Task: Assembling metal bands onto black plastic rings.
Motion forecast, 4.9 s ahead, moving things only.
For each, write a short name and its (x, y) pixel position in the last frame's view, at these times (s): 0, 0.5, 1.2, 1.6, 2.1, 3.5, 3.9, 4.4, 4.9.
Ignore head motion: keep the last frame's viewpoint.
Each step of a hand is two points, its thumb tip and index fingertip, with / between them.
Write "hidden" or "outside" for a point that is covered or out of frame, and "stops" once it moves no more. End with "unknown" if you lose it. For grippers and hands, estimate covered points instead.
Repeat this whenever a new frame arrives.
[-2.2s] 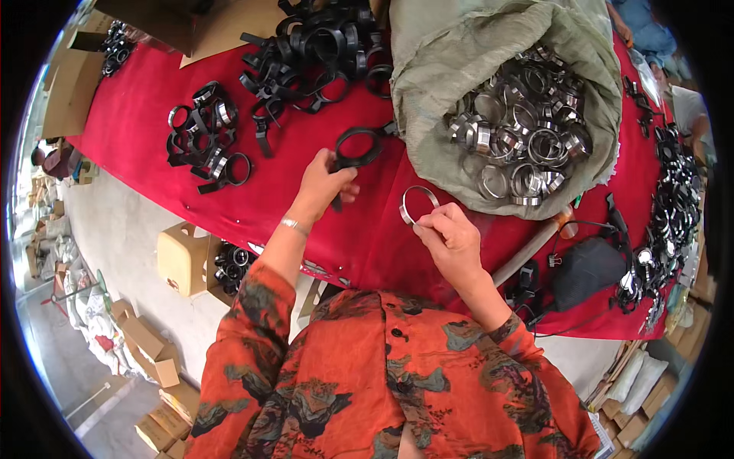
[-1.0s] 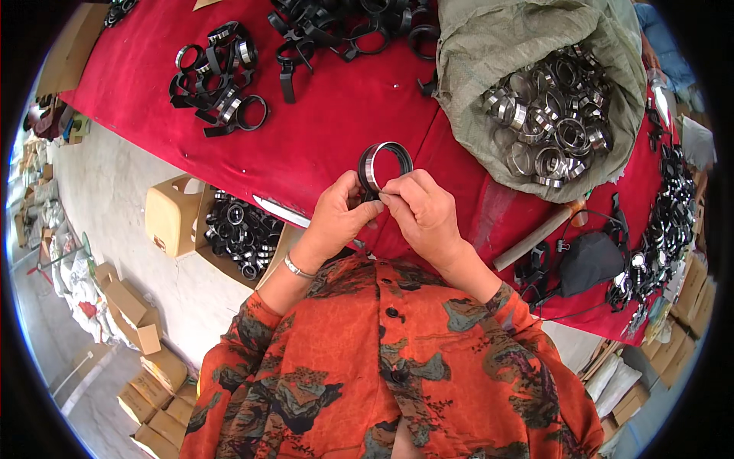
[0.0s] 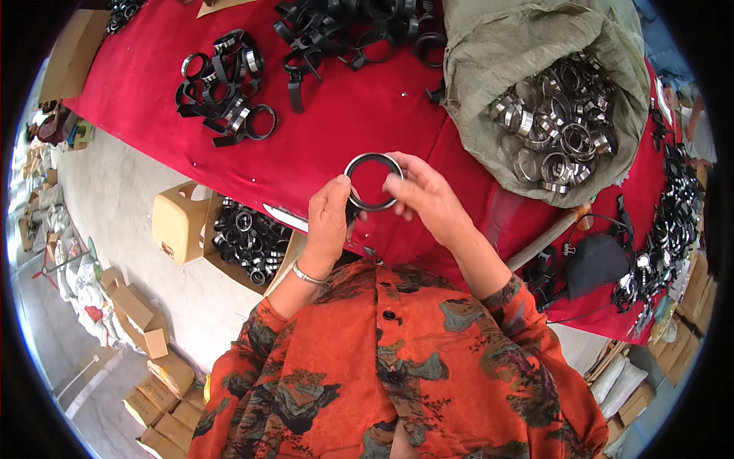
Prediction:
black plastic ring with handle: (374, 182) (297, 118) (224, 57) stops
shiny metal band: (374, 182) (298, 118) (224, 57) stops
black plastic ring with handle: hidden hidden (386, 105) (372, 132) (393, 163) (378, 169) (364, 155) (379, 158) (393, 180)
shiny metal band: hidden hidden hidden hidden (508, 172) (415, 224) (398, 203) (429, 181) (407, 181)
left hand: (344, 176)/(357, 200) (269, 119)/(285, 132) (349, 137)/(382, 162) (351, 143)/(385, 153) (372, 179)/(391, 187) (350, 195)/(371, 188) (341, 180)/(377, 184) (372, 187)/(378, 177) (388, 213)/(377, 203)
right hand: (389, 180)/(386, 160) (374, 176)/(372, 158) (377, 152)/(374, 137) (409, 210)/(399, 187) (516, 179)/(514, 179) (447, 226)/(436, 222) (443, 218)/(424, 204) (426, 214)/(426, 210) (409, 213)/(412, 206)

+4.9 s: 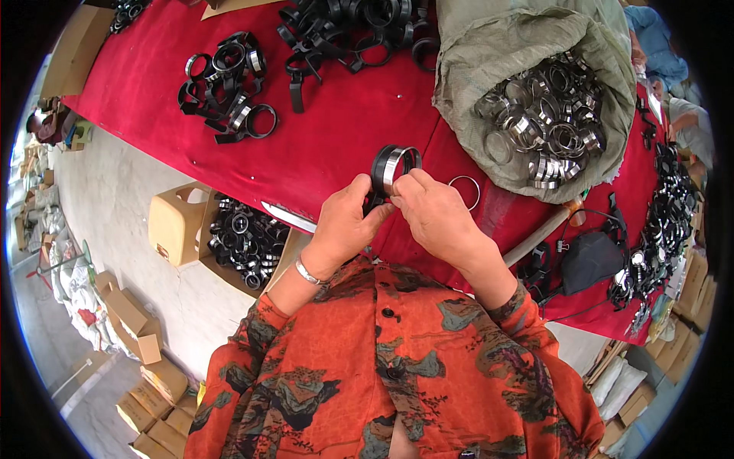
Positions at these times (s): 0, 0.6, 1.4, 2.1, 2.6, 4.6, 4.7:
black plastic ring with handle: (388, 172) (398, 177) (393, 190) (375, 174) (360, 172) (290, 149) (288, 147)
shiny metal band: (401, 171) (411, 185) (393, 188) (375, 174) (360, 172) (289, 146) (287, 144)
left hand: (383, 204)/(373, 194) (386, 213)/(375, 204) (365, 185)/(365, 210) (372, 190)/(368, 188) (367, 197)/(350, 173) (298, 181)/(285, 188) (287, 175)/(278, 184)
right hand: (403, 201)/(407, 194) (399, 207)/(405, 197) (414, 163)/(411, 177) (389, 186)/(379, 155) (382, 171)/(369, 160) (308, 197)/(307, 194) (304, 191)/(301, 187)

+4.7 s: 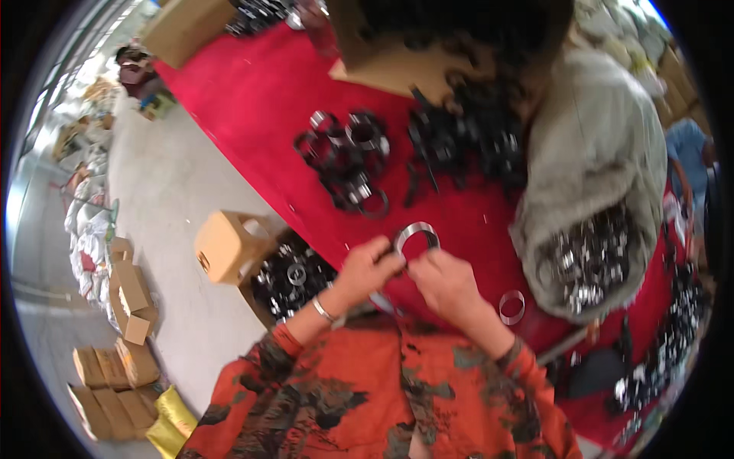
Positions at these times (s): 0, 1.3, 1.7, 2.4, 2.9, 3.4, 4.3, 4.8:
black plastic ring with handle: (416, 243) (422, 262) (423, 260) (420, 259) (426, 256) (414, 258) (419, 270) (419, 277)
shiny metal band: (416, 241) (424, 262) (426, 259) (423, 258) (428, 255) (434, 251) (422, 269) (421, 276)
left hand: (406, 263)/(393, 267) (404, 255)/(405, 269) (405, 250)/(409, 263) (418, 270)/(413, 259) (415, 273)/(419, 250) (405, 270)/(401, 241) (402, 265)/(405, 259) (405, 263)/(408, 272)
right hand: (420, 281)/(420, 277) (448, 250)/(452, 247) (456, 249)/(440, 246) (441, 269)/(433, 245) (435, 274)/(437, 273) (437, 271)/(439, 268) (445, 251)/(437, 253) (441, 257)/(430, 263)

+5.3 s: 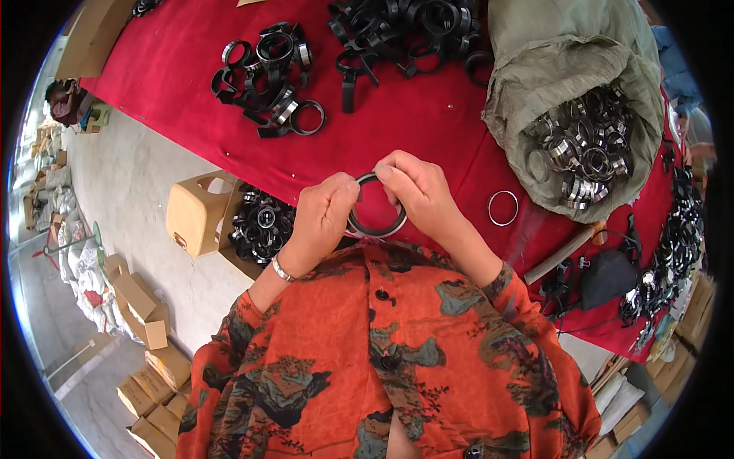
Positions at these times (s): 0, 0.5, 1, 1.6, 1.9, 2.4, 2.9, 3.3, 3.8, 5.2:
black plastic ring with handle: (376, 205) (358, 175) (246, 29) (282, 30) stops
shiny metal band: (376, 205) (358, 174) (246, 28) (284, 25) stops
shiny metal band: (502, 208) (502, 208) (502, 208) (502, 208) (502, 208) (481, 204) (483, 223) (493, 244) (486, 199) (451, 191)
black plastic ring with handle: hidden hidden hidden (383, 109) (406, 157) (426, 184) (465, 196) (472, 206) (457, 196) (447, 190)
left hand: (355, 182)/(355, 199) (328, 161)/(344, 181) (238, 53)/(235, 49) (370, 111)/(392, 123) (394, 153)/(402, 165) (424, 202)/(426, 193) (453, 216)/(460, 206) (461, 225)/(467, 217) (457, 235)/(454, 197) (419, 189)/(428, 201)
right hand: (381, 171)/(383, 180) (373, 185)/(364, 167) (385, 105)/(395, 91) (407, 162)/(399, 166) (458, 218)/(460, 211) (496, 213)/(494, 208) (509, 215)/(498, 213) (518, 220)/(508, 223) (482, 231)/(484, 222) (463, 212)/(457, 170)

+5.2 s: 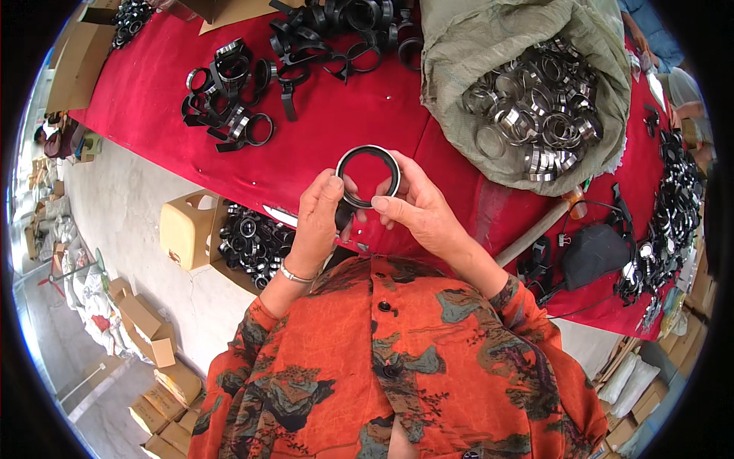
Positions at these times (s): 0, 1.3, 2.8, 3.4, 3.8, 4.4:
black plastic ring with handle: hidden (338, 109) (380, 129) (362, 109) (373, 138) (391, 156)
shiny metal band: hidden hidden (412, 183) (394, 171) (422, 158) (393, 154)
left hand: (338, 179)/(355, 190) (317, 143)/(328, 135) (388, 172)/(383, 152) (369, 154)/(361, 137) (365, 165)/(366, 157) (386, 187)/(379, 174)
right hand: (382, 195)/(381, 157) (346, 161)/(343, 172) (443, 161)/(422, 162) (428, 182)/(421, 162) (425, 200)/(425, 192) (404, 190)/(398, 176)

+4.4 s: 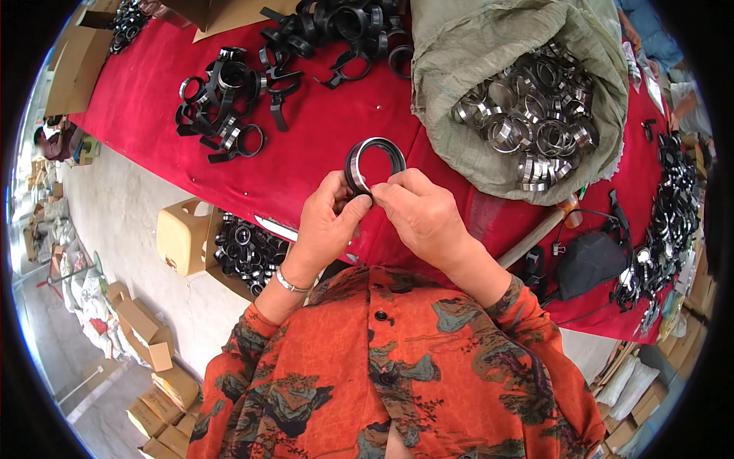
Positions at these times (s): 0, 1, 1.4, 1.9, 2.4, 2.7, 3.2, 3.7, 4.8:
black plastic ring with handle: (375, 168) (356, 172) (372, 201) (321, 175) (305, 152) (192, 73) hidden hidden hidden
shiny metal band: (376, 166) (356, 172) (372, 201) (321, 175) (305, 152) (192, 73) hidden hidden hidden
black plastic ring with handle: (353, 65) (353, 65) (353, 65) (353, 65) (353, 65) (353, 65) (308, 136) (356, 143) (365, 161)
shiny metal band: hidden hidden hidden hidden hidden hidden hidden (503, 133) (404, 194)
left hand: (370, 199)/(363, 186) (338, 182)/(343, 194) (348, 206)/(344, 217) (297, 177)/(312, 191) (287, 150)/(289, 162) (193, 102)/(193, 100) (299, 145)/(328, 160) (336, 164)/(352, 166) (378, 193)/(372, 183)
right hand: (388, 202)/(380, 189) (388, 160)/(389, 144) (399, 173)/(387, 168) (336, 166)/(334, 154) (342, 168)/(341, 158) (336, 110)/(343, 92) (322, 164)/(316, 163) (494, 138)/(505, 138) (410, 212)/(411, 214)

